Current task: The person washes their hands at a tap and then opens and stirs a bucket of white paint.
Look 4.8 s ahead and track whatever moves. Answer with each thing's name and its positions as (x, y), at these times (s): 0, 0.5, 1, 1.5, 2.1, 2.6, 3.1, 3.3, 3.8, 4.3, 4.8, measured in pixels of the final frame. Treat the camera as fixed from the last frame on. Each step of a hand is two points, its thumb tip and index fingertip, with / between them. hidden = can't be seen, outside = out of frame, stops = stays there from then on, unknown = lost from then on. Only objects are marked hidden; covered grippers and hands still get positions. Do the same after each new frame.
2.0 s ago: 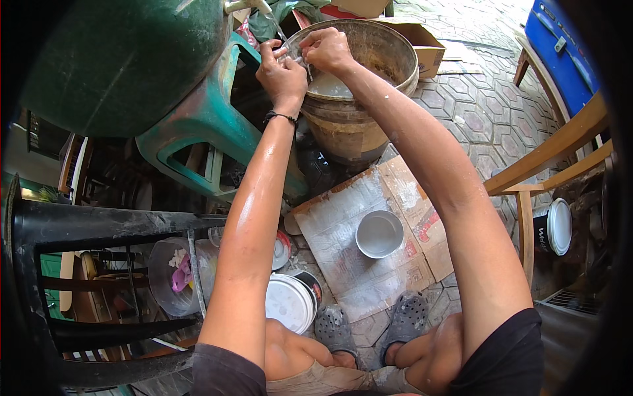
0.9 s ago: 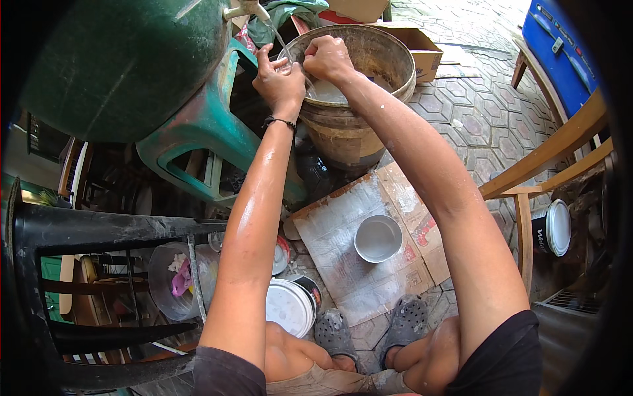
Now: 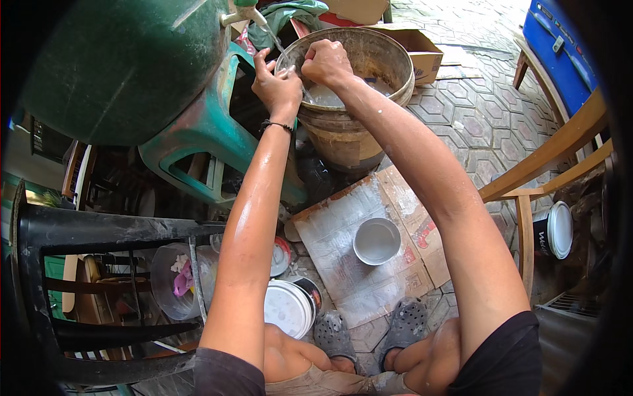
left hand: (293, 69)/(266, 50) (292, 70)/(274, 55) (296, 69)/(277, 61) (300, 71)/(274, 58) (293, 70)/(269, 55) (300, 70)/(266, 54) (297, 67)/(288, 58) (297, 67)/(290, 59) (293, 67)/(293, 63) (298, 71)/(292, 76) (294, 65)/(294, 63)

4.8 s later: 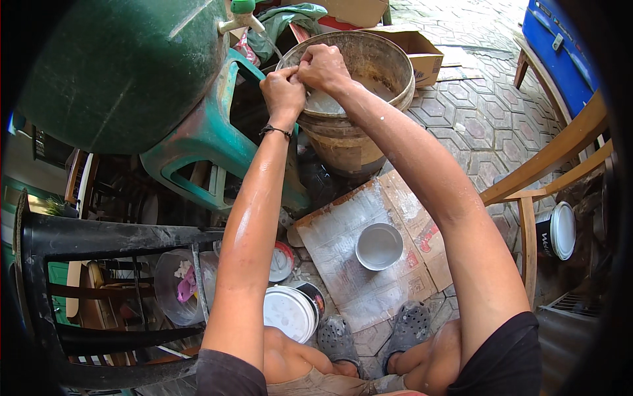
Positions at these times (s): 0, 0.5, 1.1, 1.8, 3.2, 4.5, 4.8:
left hand: (298, 71)/(297, 68) (303, 77)/(298, 77) (298, 72)/(294, 69) (293, 70)/(291, 66) (297, 66)/(295, 71) (300, 67)/(284, 58) (297, 67)/(288, 66)
right hand: (302, 65)/(305, 62) (304, 67)/(305, 63) (302, 77)/(304, 73) (299, 92)/(303, 93) (288, 62)/(298, 62) (292, 54)/(290, 43) (298, 42)/(292, 49)

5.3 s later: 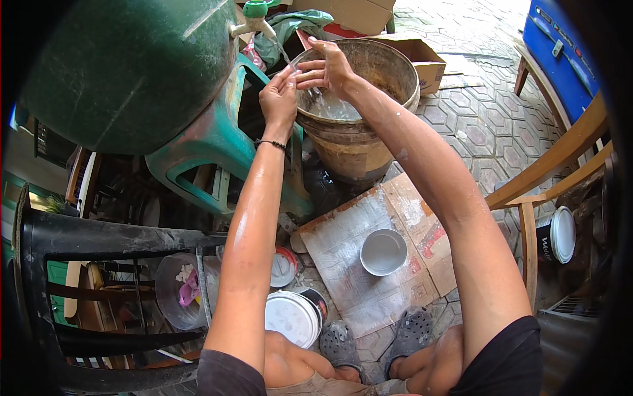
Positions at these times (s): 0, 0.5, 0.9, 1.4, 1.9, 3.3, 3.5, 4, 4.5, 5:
left hand: (290, 76)/(287, 67) (281, 70)/(288, 73) (283, 70)/(291, 72) (282, 72)/(296, 74) (272, 85)/(275, 82) (315, 227)/(316, 225) (294, 208)/(297, 203) (318, 233)/(317, 219) (312, 238)/(312, 226) (311, 308)/(294, 307)
right hand: (308, 38)/(311, 42) (305, 40)/(301, 51) (304, 38)/(304, 44) (298, 49)/(302, 48) (292, 51)/(297, 52) (419, 222)/(424, 211) (426, 192)/(430, 185) (413, 217)/(416, 207) (412, 195)/(415, 194) (324, 223)/(337, 206)

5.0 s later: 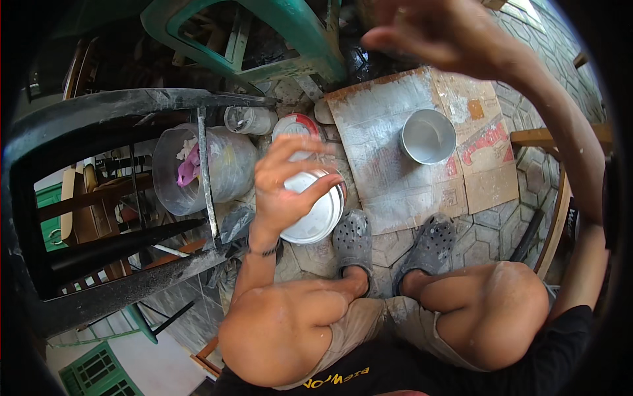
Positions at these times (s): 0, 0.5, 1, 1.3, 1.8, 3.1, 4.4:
white paint bucket with black label: (315, 202) (315, 202) (315, 202) (315, 201) (318, 201) (321, 206) (355, 186)
round white bucket lid: (311, 206) (311, 206) (311, 206) (311, 206) (311, 206) (309, 210) (348, 183)
left hand: (348, 181)/(326, 176) (291, 229)/(274, 207) (268, 227)/(293, 215) (277, 220)/(301, 207) (282, 225)/(300, 212) (279, 235)/(288, 216) (289, 196)/(320, 189)
right hand: (395, 59)/(410, 48) (319, 157)/(329, 150) (312, 171)/(327, 162) (307, 158)/(318, 163) (318, 166)/(329, 165) (275, 205)/(268, 202) (354, 220)/(343, 208)

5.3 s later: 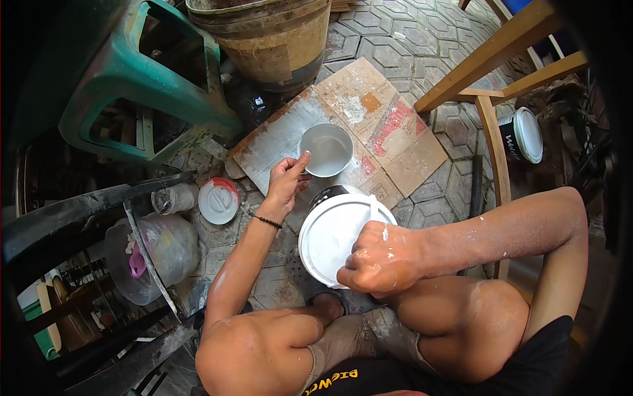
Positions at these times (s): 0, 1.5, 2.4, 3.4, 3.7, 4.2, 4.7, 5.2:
white paint bucket with black label: (341, 230) (334, 182) (294, 182) (312, 173) stops
round white bucket lid: (343, 240) (339, 177) (296, 177) (310, 171) stops
small open metal can: (325, 150) (254, 191) (249, 251) stops
left hand: (306, 153)/(300, 167) (240, 200)/(237, 213) (241, 266)/(238, 279) (315, 101)/(313, 103) (337, 126)/(333, 126) (343, 98)/(350, 95) (289, 112)/(292, 101) (243, 144)/(235, 146)
right hand: (367, 281)/(362, 271) (362, 172)/(349, 174) (327, 177)/(299, 169) (351, 207)/(335, 184) (323, 207)/(320, 193) (328, 212)/(323, 192) (357, 208)/(335, 190) (372, 181)/(358, 180)

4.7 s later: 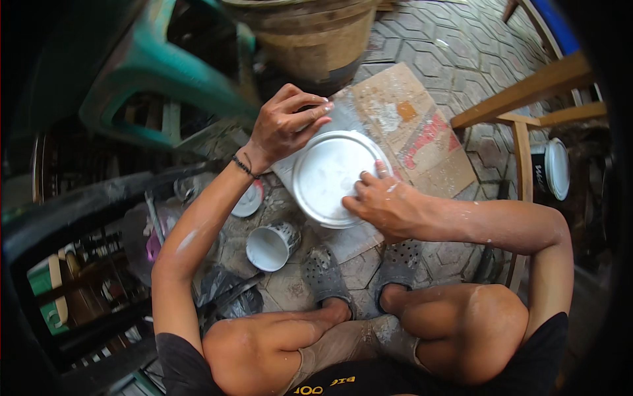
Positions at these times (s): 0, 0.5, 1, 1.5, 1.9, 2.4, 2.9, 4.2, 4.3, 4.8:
round white bucket lid: (340, 178) (340, 178) (339, 177) (340, 178) (340, 178) (337, 181) (337, 180) (401, 92) (404, 91) (402, 135)
left hand: (327, 117)/(331, 107) (274, 141)/(266, 142) (296, 151)/(289, 145) (302, 164)/(298, 162) (299, 163)/(299, 163) (300, 164)/(301, 165) (301, 163)/(300, 164) (297, 164)/(291, 176) (295, 161)/(289, 172) (293, 167)/(281, 157)
right hand: (382, 222)/(363, 201) (402, 200)/(388, 197) (387, 189)/(397, 176) (354, 151)/(365, 128) (333, 157)/(341, 128) (333, 155)/(338, 133) (346, 139)/(341, 133) (420, 85)/(415, 81) (418, 86)/(412, 81) (431, 143)/(424, 137)

